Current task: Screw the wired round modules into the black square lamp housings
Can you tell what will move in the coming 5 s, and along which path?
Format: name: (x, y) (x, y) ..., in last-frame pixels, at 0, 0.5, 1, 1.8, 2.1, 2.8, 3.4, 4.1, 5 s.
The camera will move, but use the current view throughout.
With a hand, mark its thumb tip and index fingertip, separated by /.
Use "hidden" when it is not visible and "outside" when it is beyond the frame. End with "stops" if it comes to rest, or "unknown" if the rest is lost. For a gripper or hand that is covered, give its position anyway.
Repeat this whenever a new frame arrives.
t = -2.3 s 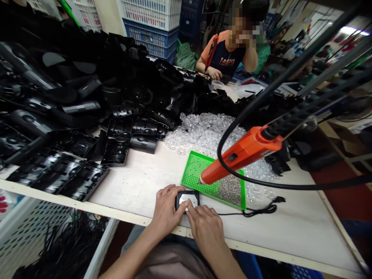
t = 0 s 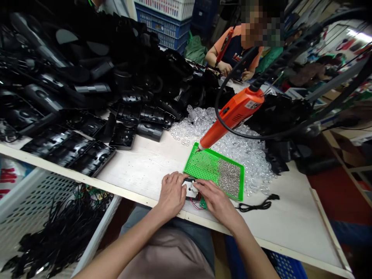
orange electric screwdriver: (234, 115) (234, 115) (234, 115) (259, 152) (246, 151) (243, 151) (249, 174) (251, 183) (232, 151)
small clear round lens: (194, 186) (186, 186) (192, 187) stops
left hand: (183, 186)/(189, 177) (179, 190)/(188, 177) (186, 192)/(191, 176) (189, 189)/(192, 182) stops
right hand: (205, 192)/(192, 186) (198, 192)/(183, 192) (232, 157)/(272, 140) (233, 152)/(234, 137) (227, 151)/(220, 141) (225, 152)/(217, 145) (236, 180)/(217, 153) (230, 181)/(211, 163) (218, 152)/(212, 143)

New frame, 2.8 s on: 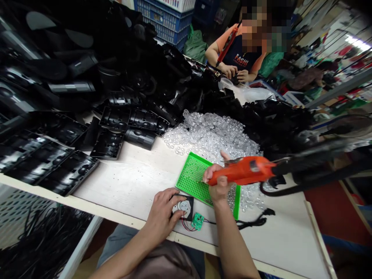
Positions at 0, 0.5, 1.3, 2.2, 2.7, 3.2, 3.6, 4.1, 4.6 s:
orange electric screwdriver: (243, 171) (250, 203) (252, 218) (231, 170) (249, 210) (241, 219) (237, 220) (234, 167) (229, 169)
left hand: (181, 207)/(185, 200) (182, 208)/(185, 199) (183, 209)/(186, 200) (182, 208)/(185, 200) (183, 209)/(186, 199) (183, 209)/(185, 199) (182, 209)/(186, 200) (181, 207)/(179, 191) (180, 207)/(179, 191)
right hand: (223, 176)/(214, 162) (236, 223)/(214, 176) (229, 222)/(206, 189) (215, 175)/(209, 159) (232, 227)/(218, 182) (213, 231)/(202, 208) (209, 231)/(195, 212) (219, 175)/(206, 162) (213, 176)/(201, 168)

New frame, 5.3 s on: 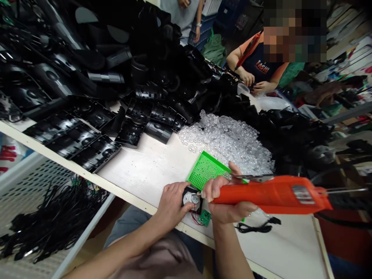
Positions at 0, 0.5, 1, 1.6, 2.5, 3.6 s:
orange electric screwdriver: (270, 195) (239, 196) (236, 217) (245, 165) (247, 203) (234, 207)
right hand: (259, 208)/(232, 166) (219, 207)/(206, 178) (209, 208)/(192, 195) (230, 169)/(220, 156) (232, 219)/(215, 176) (217, 220)/(197, 194)

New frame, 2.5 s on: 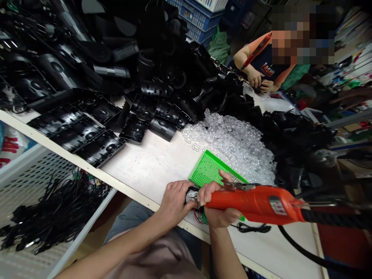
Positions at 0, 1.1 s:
orange electric screwdriver: (255, 203) (240, 206)
right hand: (239, 218)/(221, 175) (224, 218)/(202, 192)

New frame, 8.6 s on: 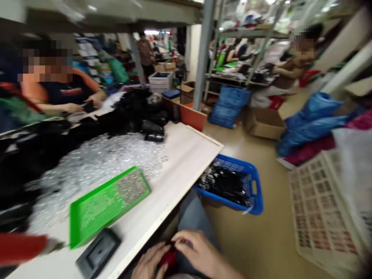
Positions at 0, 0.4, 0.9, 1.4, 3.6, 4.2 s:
bundle of white modules with black cords: (224, 182) (224, 182) (224, 182) (223, 185) (217, 186) (213, 189)
left hand: (173, 257)/(178, 241) (219, 228)/(220, 215) (221, 184)/(221, 190) (220, 181)/(227, 186) (206, 178)/(213, 181) (205, 188)/(212, 192)
right hand: (179, 249)/(172, 246) (238, 223)/(235, 208) (225, 188)/(225, 181) (224, 193)/(223, 177) (210, 181)/(212, 177) (210, 195)/(213, 189)

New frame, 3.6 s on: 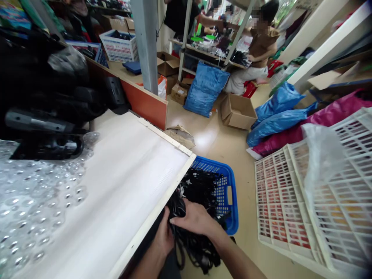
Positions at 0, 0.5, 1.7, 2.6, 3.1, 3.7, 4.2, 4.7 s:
bundle of white modules with black cords: (183, 225) (174, 245) (240, 254) (369, 241) hidden hidden (46, 157) (110, 161)
left hand: (169, 205)/(180, 205) (164, 235)/(176, 236) outside/(246, 256) (154, 252)/(154, 208) (76, 210)/(122, 178) (5, 249)/(60, 234) outside/(13, 251) outside
right hand: (173, 220)/(178, 204) (167, 268)/(177, 232) (264, 258)/(230, 230) outside/(320, 222) unknown

